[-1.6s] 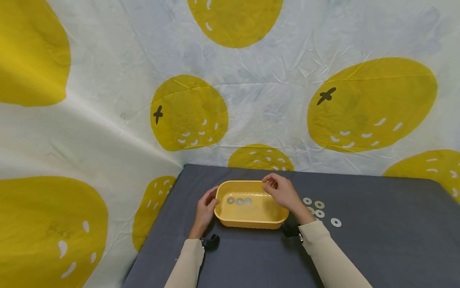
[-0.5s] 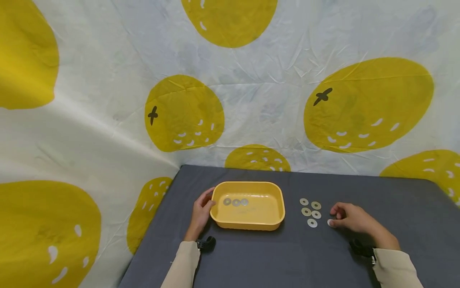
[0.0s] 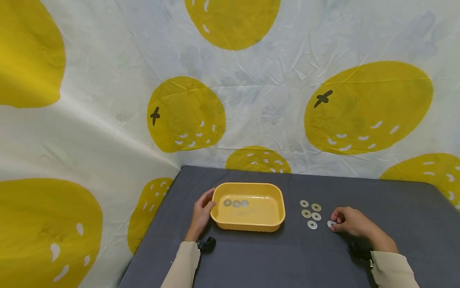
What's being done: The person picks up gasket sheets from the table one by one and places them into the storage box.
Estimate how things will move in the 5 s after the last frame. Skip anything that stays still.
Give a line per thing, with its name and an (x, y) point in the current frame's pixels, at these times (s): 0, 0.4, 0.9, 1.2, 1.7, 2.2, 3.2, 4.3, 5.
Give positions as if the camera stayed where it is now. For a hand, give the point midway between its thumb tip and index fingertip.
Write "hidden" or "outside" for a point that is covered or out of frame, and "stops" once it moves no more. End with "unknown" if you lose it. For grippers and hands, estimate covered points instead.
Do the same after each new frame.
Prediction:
round silver metal gasket: (332, 224) (333, 225) (332, 219) (330, 213) (326, 206) (325, 202) (309, 201) (290, 194) (263, 193)
right hand: (338, 226) (339, 227) (334, 222) (333, 217) (330, 210) (328, 204) (314, 204) (293, 195) (266, 196)

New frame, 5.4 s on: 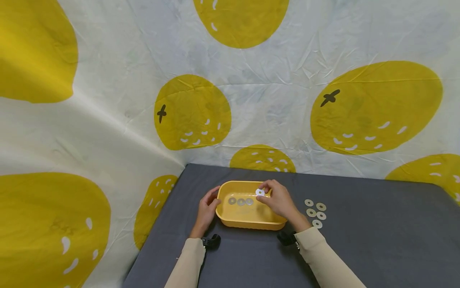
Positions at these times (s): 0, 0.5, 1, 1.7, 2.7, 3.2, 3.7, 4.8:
right hand: (263, 195) (259, 196) (259, 197) (260, 198) (259, 193) (290, 185) (325, 199) (328, 206)

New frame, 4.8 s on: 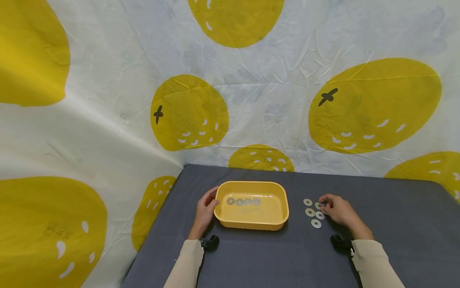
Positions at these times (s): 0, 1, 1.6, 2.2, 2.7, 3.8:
round silver metal gasket: (320, 206) (323, 205) (324, 202) (321, 197) (318, 195) (298, 195)
right hand: (326, 206) (327, 205) (329, 205) (324, 199) (322, 196) (301, 197)

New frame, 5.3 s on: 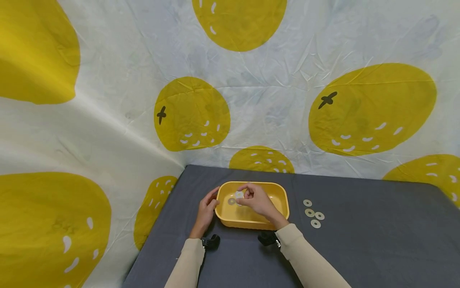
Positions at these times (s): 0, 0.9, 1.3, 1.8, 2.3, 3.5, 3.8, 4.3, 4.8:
round silver metal gasket: (239, 195) (231, 200) (230, 202) (231, 211) stops
right hand: (241, 197) (233, 201) (232, 204) (233, 204) (241, 194) (315, 203) (314, 204) (314, 204) (313, 199)

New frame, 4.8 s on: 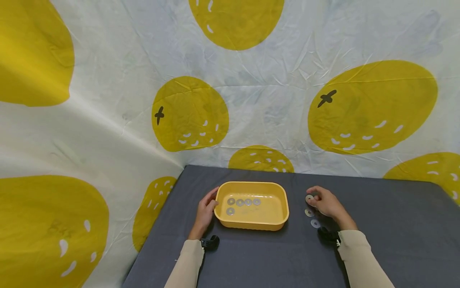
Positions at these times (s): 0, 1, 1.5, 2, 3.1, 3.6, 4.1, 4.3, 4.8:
round silver metal gasket: (310, 199) (296, 187) (292, 186) (288, 187) (273, 193) (256, 200) (250, 200) (248, 201) (241, 206)
right hand: (313, 198) (300, 187) (296, 188) (291, 189) (276, 195) (260, 203) (254, 203) (251, 204) (244, 209)

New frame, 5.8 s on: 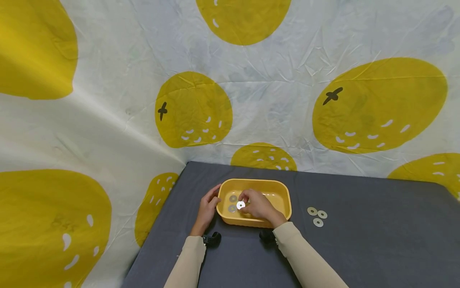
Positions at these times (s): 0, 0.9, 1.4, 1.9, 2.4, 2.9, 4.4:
round silver metal gasket: (322, 214) (322, 214) (322, 214) (322, 214) (322, 214) (324, 213) (322, 204)
right hand: (244, 208) (298, 189) (321, 202) (330, 216) (329, 216) (330, 216) (326, 208)

